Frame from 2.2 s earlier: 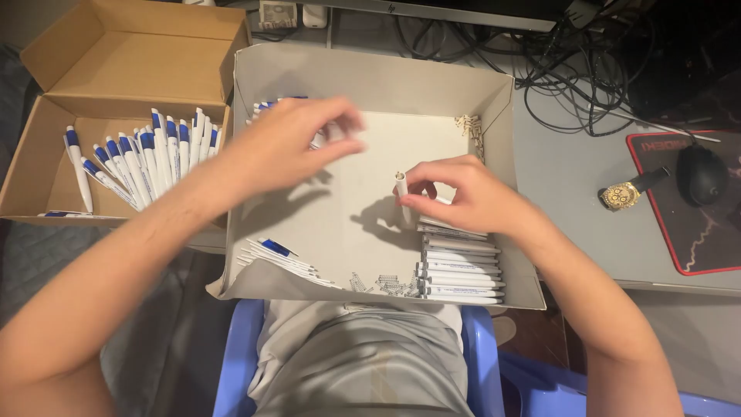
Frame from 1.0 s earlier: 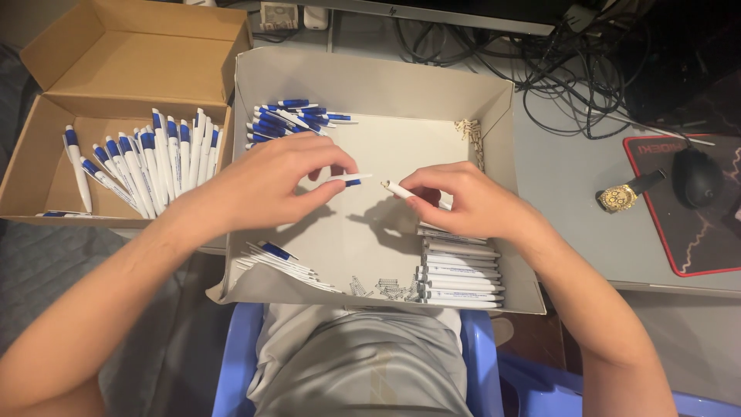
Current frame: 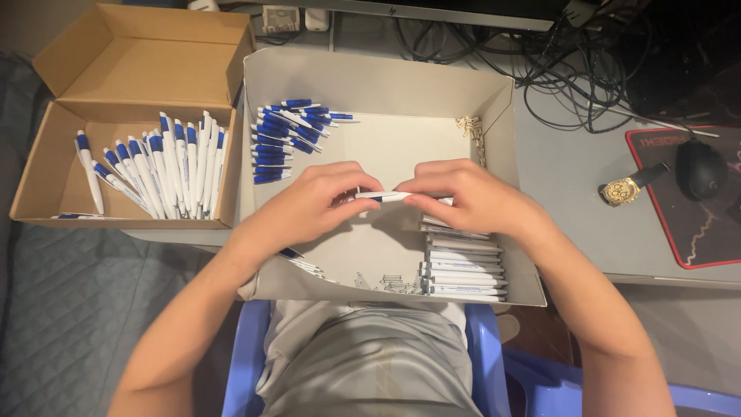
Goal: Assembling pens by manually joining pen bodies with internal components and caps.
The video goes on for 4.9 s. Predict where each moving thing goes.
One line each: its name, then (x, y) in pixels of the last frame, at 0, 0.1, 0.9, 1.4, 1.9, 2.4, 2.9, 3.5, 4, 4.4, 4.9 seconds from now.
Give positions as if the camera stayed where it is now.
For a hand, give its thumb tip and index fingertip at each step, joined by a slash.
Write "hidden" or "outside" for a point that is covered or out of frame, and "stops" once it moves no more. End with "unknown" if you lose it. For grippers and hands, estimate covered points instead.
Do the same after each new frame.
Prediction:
white pen barrel: (421, 198) (421, 201) (406, 212) (402, 214) (406, 219) (404, 219) (408, 217) (400, 220) stops
blue and white pen cap: (368, 198) (370, 201) (339, 215) (349, 216) stops
left hand: (376, 203)/(381, 197) (379, 207)/(384, 199) (354, 220)/(361, 213) (371, 226)/(381, 210) (373, 219)/(373, 222) (373, 221)/(372, 221) (371, 221)/(372, 219) (375, 236)/(378, 216) (375, 231)/(374, 218) (371, 220)/(371, 227) (379, 240)/(375, 218)
right hand: (409, 196)/(392, 201) (408, 198)/(395, 204) (442, 215)/(424, 212) (440, 210)/(445, 235) (439, 218)/(426, 213) (436, 216)/(432, 232) (438, 222)/(427, 215) (436, 218)/(442, 240) (437, 216)/(447, 243) (438, 225)/(427, 215) (439, 221)/(428, 227)

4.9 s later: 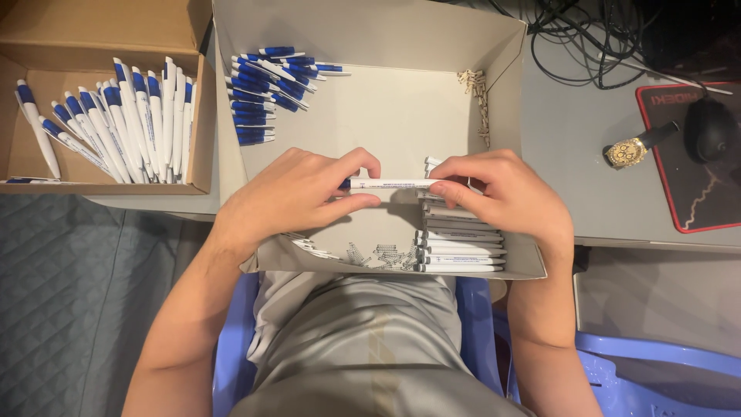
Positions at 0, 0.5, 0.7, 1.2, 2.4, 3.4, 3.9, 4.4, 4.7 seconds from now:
white pen barrel: (398, 184) (404, 182) (404, 184) (400, 184) (403, 188) (401, 187) (399, 181) (273, 116) (140, 66)
blue and white pen cap: (344, 184) (344, 185) (345, 185) (345, 186) hidden (343, 188) (339, 177) (189, 77) (167, 67)
left hand: (373, 205)/(369, 181) (370, 187)/(370, 180) (366, 182)/(369, 184) (372, 196)/(372, 180) (372, 194)/(369, 196) (372, 200)/(373, 185) (365, 192)/(373, 169) (250, 91)/(233, 81) outside/(97, 9)
right hand: (439, 183)/(427, 191) (439, 183)/(434, 189) (440, 185)/(433, 191) (441, 177)/(443, 201) (434, 182)/(443, 208) (432, 186)/(437, 211) (436, 175)/(450, 213) (448, 178)/(454, 210) (442, 181)/(433, 195)

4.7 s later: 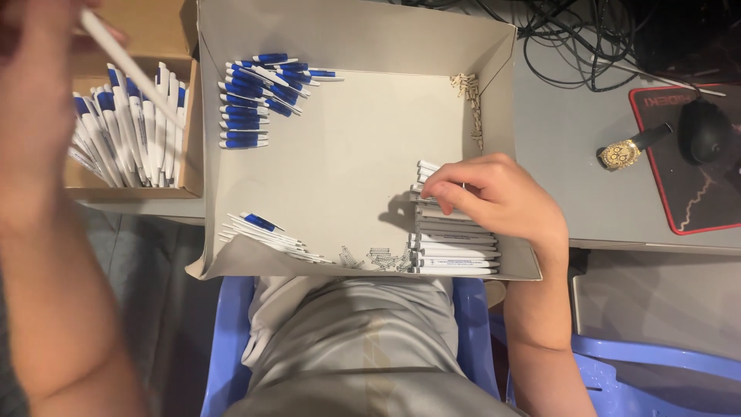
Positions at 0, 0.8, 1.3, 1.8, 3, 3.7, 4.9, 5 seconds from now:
white pen barrel: (133, 73) (138, 132) (139, 137) hidden (138, 129) stops
blue and white pen cap: (161, 74) (136, 62) (136, 75) (131, 72) stops
thin white ink refill: hidden hidden hidden hidden hidden (320, 251) (420, 179) (421, 179)
left hand: outside/(92, 18) (144, 73)/(115, 40) (128, 89)/(121, 77) (243, 104)/(253, 93) (296, 243)/(301, 253) (303, 241)/(307, 247) (393, 119)/(395, 128) (381, 147)/(373, 164)
right hand: (436, 185)/(427, 199) (429, 194)/(429, 205) (429, 195)/(429, 205) (429, 195)/(430, 207) (432, 191)/(430, 207) (431, 192)/(431, 209) (430, 195)/(436, 213) (430, 196)/(436, 214)

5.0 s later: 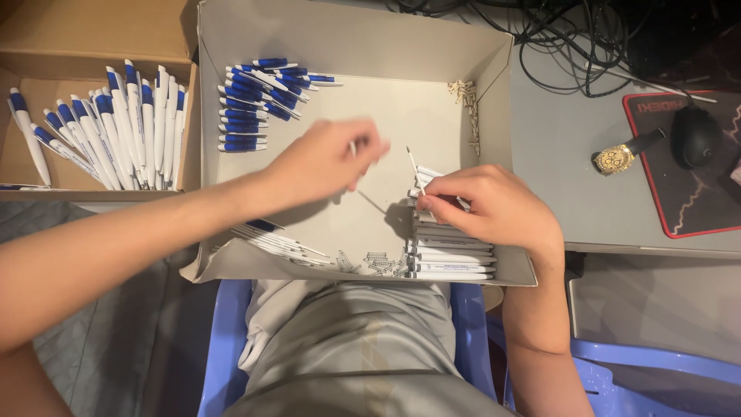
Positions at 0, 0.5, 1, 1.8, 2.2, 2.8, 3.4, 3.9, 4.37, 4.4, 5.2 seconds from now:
thin white ink refill: (419, 181) (420, 181) (420, 179) (418, 179) (418, 181) (411, 185) (412, 193) (433, 194) (354, 165) (351, 168) (362, 169)
small metal spring: hidden hidden hidden (376, 175) (376, 172) (382, 157) (400, 185) (435, 193) hidden hidden hidden
left hand: (379, 149)/(372, 166) (340, 255)/(345, 262) (343, 253)/(347, 258) (365, 175)/(381, 171) (365, 172)/(374, 163) (370, 159)/(381, 147) (390, 186)/(399, 182) (436, 199)/(439, 200) (358, 170)/(359, 171) (353, 170)/(355, 172) (356, 168)/(364, 173)
right hand: (428, 198)/(433, 215) (431, 196)/(431, 214) (431, 196)/(432, 213) (432, 196)/(434, 212) (432, 198)/(436, 215) (428, 201)/(431, 216) (425, 199)/(425, 212) (414, 205)/(430, 215) (433, 202)/(429, 187) (435, 203)/(430, 188) (447, 200)/(440, 186)

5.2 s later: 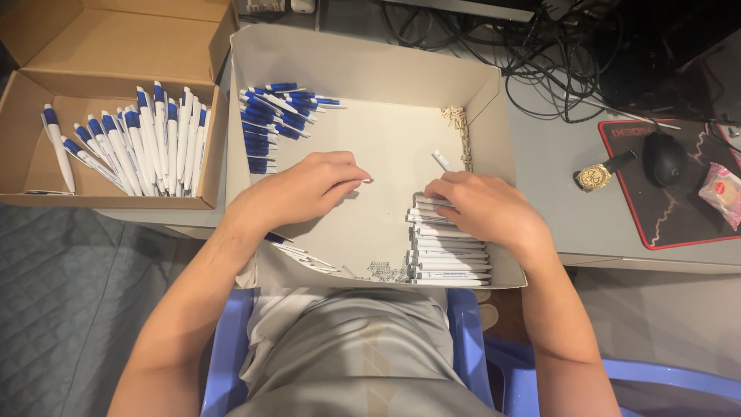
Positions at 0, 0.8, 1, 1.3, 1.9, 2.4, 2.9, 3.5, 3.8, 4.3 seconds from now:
thin white ink refill: (364, 182) (370, 189) (368, 190) (358, 186) (354, 177) (354, 178) (362, 183) (364, 180) (402, 152) (414, 151)
white pen barrel: (447, 167) (447, 169) (443, 172) (438, 175) (426, 186) (429, 187) (420, 196) (423, 196) (421, 189) (427, 184)
left hand: (359, 181)/(365, 186) (365, 189)/(377, 187) (368, 190)/(376, 190) (368, 188)/(372, 189) (363, 184)/(373, 180) (360, 183)/(367, 182) (371, 190)/(381, 185) (368, 191)/(385, 135) (368, 185)/(382, 147) (371, 199)/(379, 192)
right hand: (441, 211)/(435, 199) (438, 207)/(438, 187) (441, 209)/(445, 190) (438, 211)/(439, 188) (434, 195)/(405, 169) (434, 192)/(410, 174) (424, 201)/(400, 184) (424, 202)/(404, 190) (421, 200)/(408, 195) (427, 189)/(416, 185)

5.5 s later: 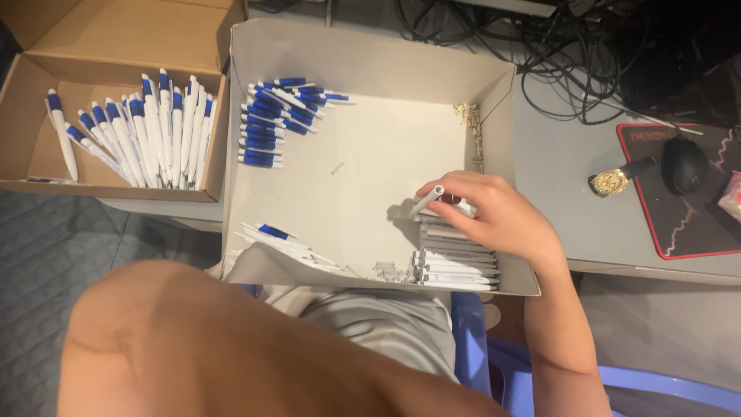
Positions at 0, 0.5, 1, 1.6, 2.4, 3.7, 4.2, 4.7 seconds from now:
white pen barrel: (427, 200) (399, 214) (398, 219) (417, 208) hidden (401, 209) stops
left hand: (425, 259)/(480, 233) (461, 221)/(508, 199) (405, 208)/(408, 203) (402, 220)/(408, 213) (403, 219)/(407, 220) (401, 217)/(409, 214) (401, 218)/(409, 214) (396, 214)/(407, 211)
right hand: (431, 206)/(417, 198) (431, 206)/(417, 204) (406, 223)/(408, 224) (464, 129)/(463, 134) (472, 121)/(470, 123) (424, 201)/(412, 205) (420, 205)/(411, 209) (412, 204)/(408, 209)

